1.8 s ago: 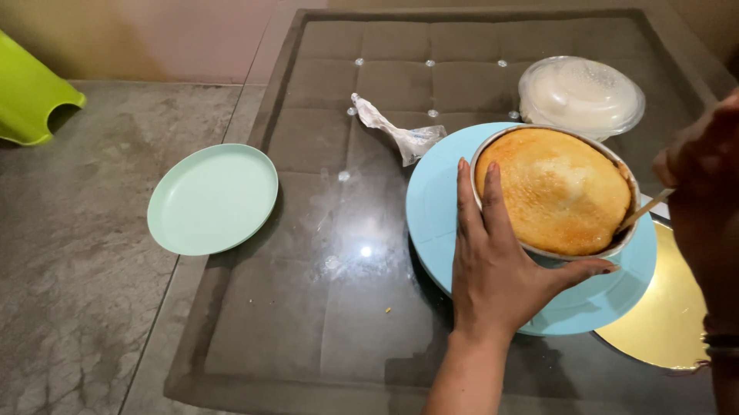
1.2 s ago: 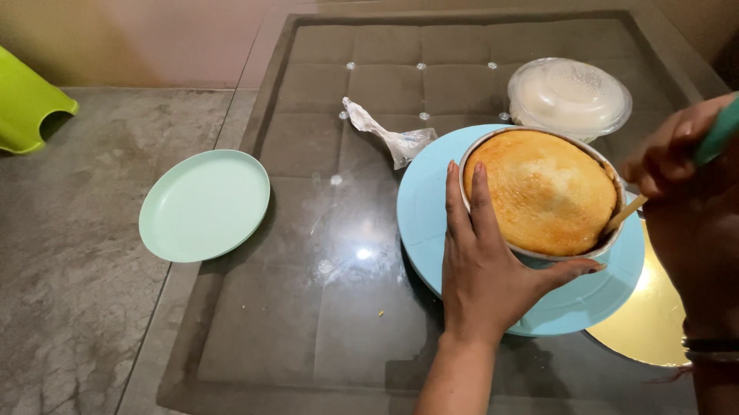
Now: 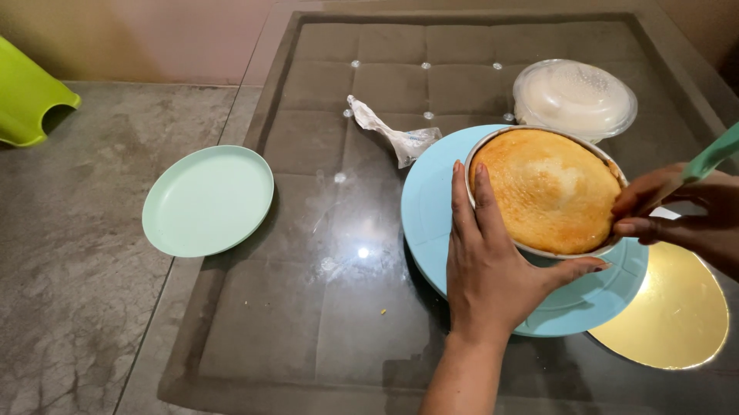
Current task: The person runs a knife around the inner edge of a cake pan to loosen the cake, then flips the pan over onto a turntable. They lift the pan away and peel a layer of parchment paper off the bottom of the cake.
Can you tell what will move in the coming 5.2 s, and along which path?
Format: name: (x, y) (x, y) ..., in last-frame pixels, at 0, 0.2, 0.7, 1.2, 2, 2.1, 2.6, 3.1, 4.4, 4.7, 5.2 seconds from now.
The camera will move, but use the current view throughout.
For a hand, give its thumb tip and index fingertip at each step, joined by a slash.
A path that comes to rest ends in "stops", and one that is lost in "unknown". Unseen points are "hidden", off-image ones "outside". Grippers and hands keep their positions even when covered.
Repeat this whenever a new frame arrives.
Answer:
knife with green handle: (681, 180) (680, 176) (673, 181) hidden hidden hidden hidden (675, 136) (631, 213) (618, 229) (618, 229)
left hand: (602, 269)/(469, 164) (600, 267)/(468, 165) (601, 266)/(466, 165) (597, 257)/(464, 166) (509, 217)/(468, 181) (519, 217)/(469, 183) (608, 243)/(470, 180) (609, 253)/(466, 176) (568, 269)/(443, 160) (566, 274)/(444, 159) (563, 264)/(445, 157)
right hand: (624, 228)/(630, 207) (616, 215)/(623, 205) (702, 162)/(658, 167) (715, 146)/(652, 205) (649, 183)/(602, 207) (638, 177)/(592, 203) (725, 146)/(677, 181) outside/(699, 114) (617, 221)/(605, 189) (615, 228)/(612, 186) (602, 224)/(596, 185)

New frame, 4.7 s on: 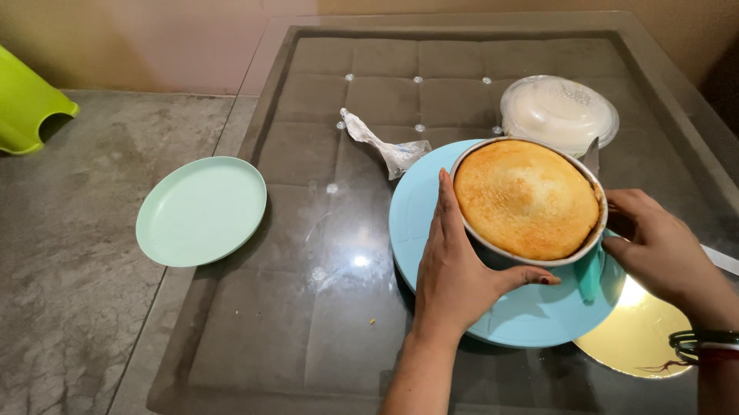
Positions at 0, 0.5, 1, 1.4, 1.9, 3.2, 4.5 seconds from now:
round metal cake pan: (529, 205) (526, 205) (535, 179) (539, 186) (528, 199) (502, 185) (523, 202)
round golden cake: (527, 199) (525, 199) (485, 146) hidden hidden hidden hidden
left hand: (554, 286)/(435, 172) (551, 275)/(435, 170) (442, 188)/(456, 177) (430, 174)/(479, 234) (487, 190)/(475, 191) (421, 209)/(443, 183) (459, 192)/(452, 164)
right hand: (604, 239)/(600, 198) (590, 236)/(585, 197) (567, 228)/(606, 128) (574, 200)/(612, 119) (580, 180)/(577, 170) (670, 135)/(600, 138) (604, 172)/(564, 151)

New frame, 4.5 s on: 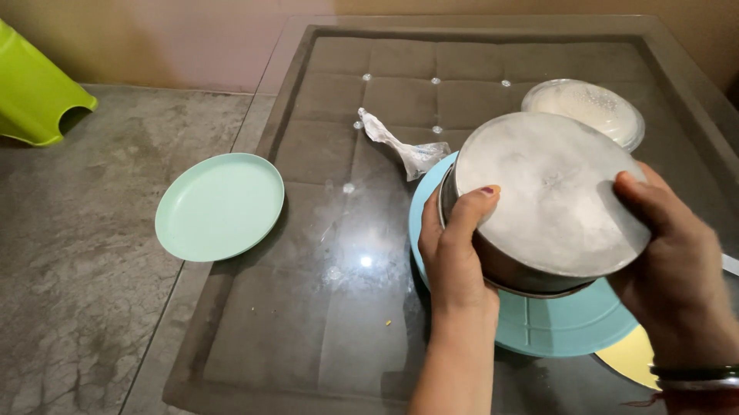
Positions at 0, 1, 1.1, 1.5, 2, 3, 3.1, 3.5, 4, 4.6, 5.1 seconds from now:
round metal cake pan: (545, 204) (545, 216) (539, 211) (529, 208) (526, 205) (532, 212) (535, 217) (539, 220) (556, 243) (563, 236) (546, 208)
left hand: (482, 192)/(472, 164) (469, 208)/(471, 178) (461, 206)/(468, 176) (450, 202)/(467, 186) (451, 202)/(467, 185) (458, 201)/(465, 199) (460, 206)/(472, 198) (464, 204)/(469, 201) (481, 213)/(488, 213) (484, 192)/(493, 182) (488, 209)/(476, 181)
right hand: (631, 175)/(587, 153) outside/(612, 148) outside/(732, 108) outside/(694, 125) outside/(683, 119) outside/(665, 129) (688, 167)/(582, 151) (674, 181)/(575, 172) (633, 187)/(577, 175) (630, 187)/(589, 187) (623, 180)/(595, 167)

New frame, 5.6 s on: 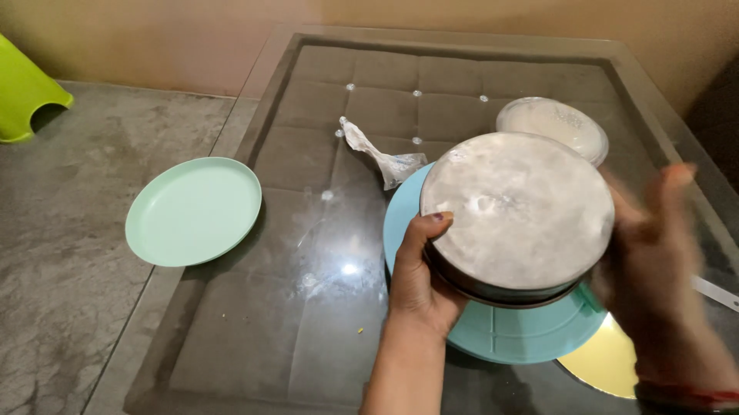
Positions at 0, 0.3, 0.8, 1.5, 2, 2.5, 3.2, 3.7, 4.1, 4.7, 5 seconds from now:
round metal cake pan: (516, 218) (506, 219) (514, 225) (532, 244) (522, 221) (520, 224) (523, 225) (522, 224) (523, 221) (535, 208) (538, 206)
left hand: (439, 217)/(460, 200) (431, 218)/(449, 202) (438, 222)/(452, 202) (440, 204)/(475, 190) (484, 210)/(425, 200) (479, 212)/(433, 198) (496, 212)/(438, 186) (489, 211)/(437, 189) (486, 211)/(438, 189) (490, 201)/(444, 174) (491, 200)/(443, 171)
right hand: (707, 169)/(602, 161) (727, 172)/(656, 137) (705, 180)/(661, 150) (599, 199)/(560, 201) (596, 193)/(567, 188) (593, 200)/(563, 201) (591, 203)/(567, 207) (589, 201)/(565, 207) (589, 199)/(579, 200) (602, 186)/(594, 174) (605, 186)/(600, 177)

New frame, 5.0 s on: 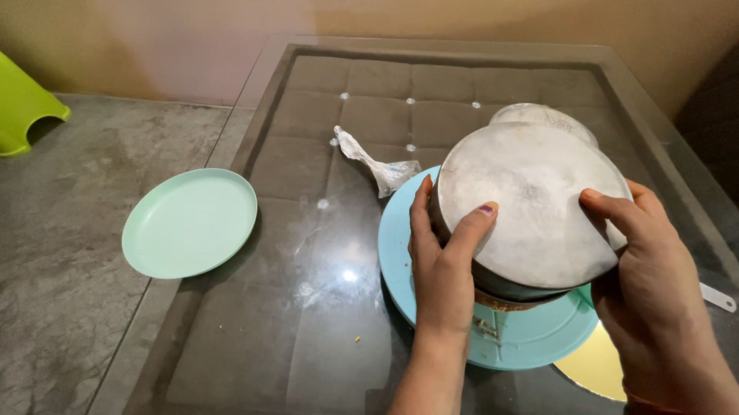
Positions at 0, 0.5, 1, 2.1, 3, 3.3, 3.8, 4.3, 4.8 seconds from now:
round metal cake pan: (531, 212) (542, 200) (542, 188) (546, 157) (465, 186) (415, 197) (326, 226) (315, 237) (310, 256)
left hand: (483, 208)/(436, 178) (453, 197)/(431, 165) (445, 213)/(430, 148) (442, 239)/(430, 128) (366, 204)/(356, 173) (345, 218)/(326, 186) (268, 237)/(253, 184) (258, 241)/(255, 204) (252, 251)/(250, 232)
right hand: (596, 192)/(592, 182) (614, 184)/(610, 163) (624, 189)/(616, 142) (600, 211)/(591, 199) (550, 236)/(572, 155) (523, 241)/(522, 141) (430, 236)/(436, 161) (415, 244)/(415, 186) (398, 256)/(397, 207)

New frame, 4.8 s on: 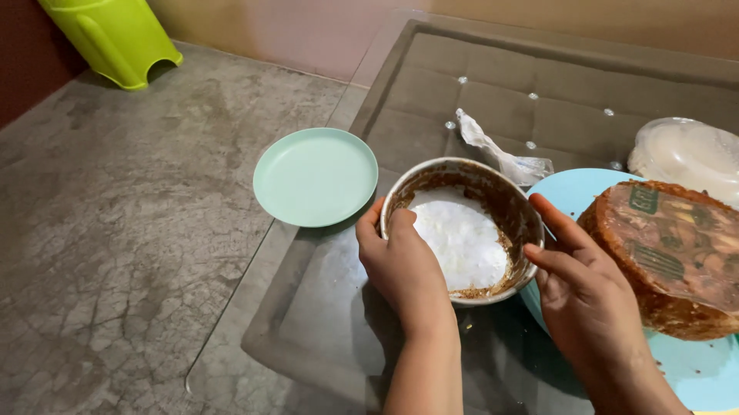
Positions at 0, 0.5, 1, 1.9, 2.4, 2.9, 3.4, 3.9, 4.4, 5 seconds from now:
round metal cake pan: (462, 231) (450, 245) (450, 251) stops
round golden cake: (670, 258) (670, 258) (670, 258) (670, 258) (670, 258) (670, 258) (718, 268) (703, 265) (702, 266) (686, 260)
left hand: (401, 213)/(392, 195) (399, 219)/(388, 216) (405, 218)/(379, 216) (453, 211)/(415, 187) (509, 214)/(476, 175) (570, 223)/(550, 186) (642, 233)/(596, 201) (620, 245)/(578, 201) (620, 240)/(575, 199) (611, 233)/(567, 204)
right hand: (538, 250)/(534, 201) (515, 247)/(511, 214) (483, 261)/(506, 216) (487, 265)/(515, 210) (545, 259)/(567, 199) (586, 258)/(592, 216) (630, 279)/(649, 248) (633, 276)/(641, 257) (664, 321)/(650, 254) (678, 312)/(661, 270)

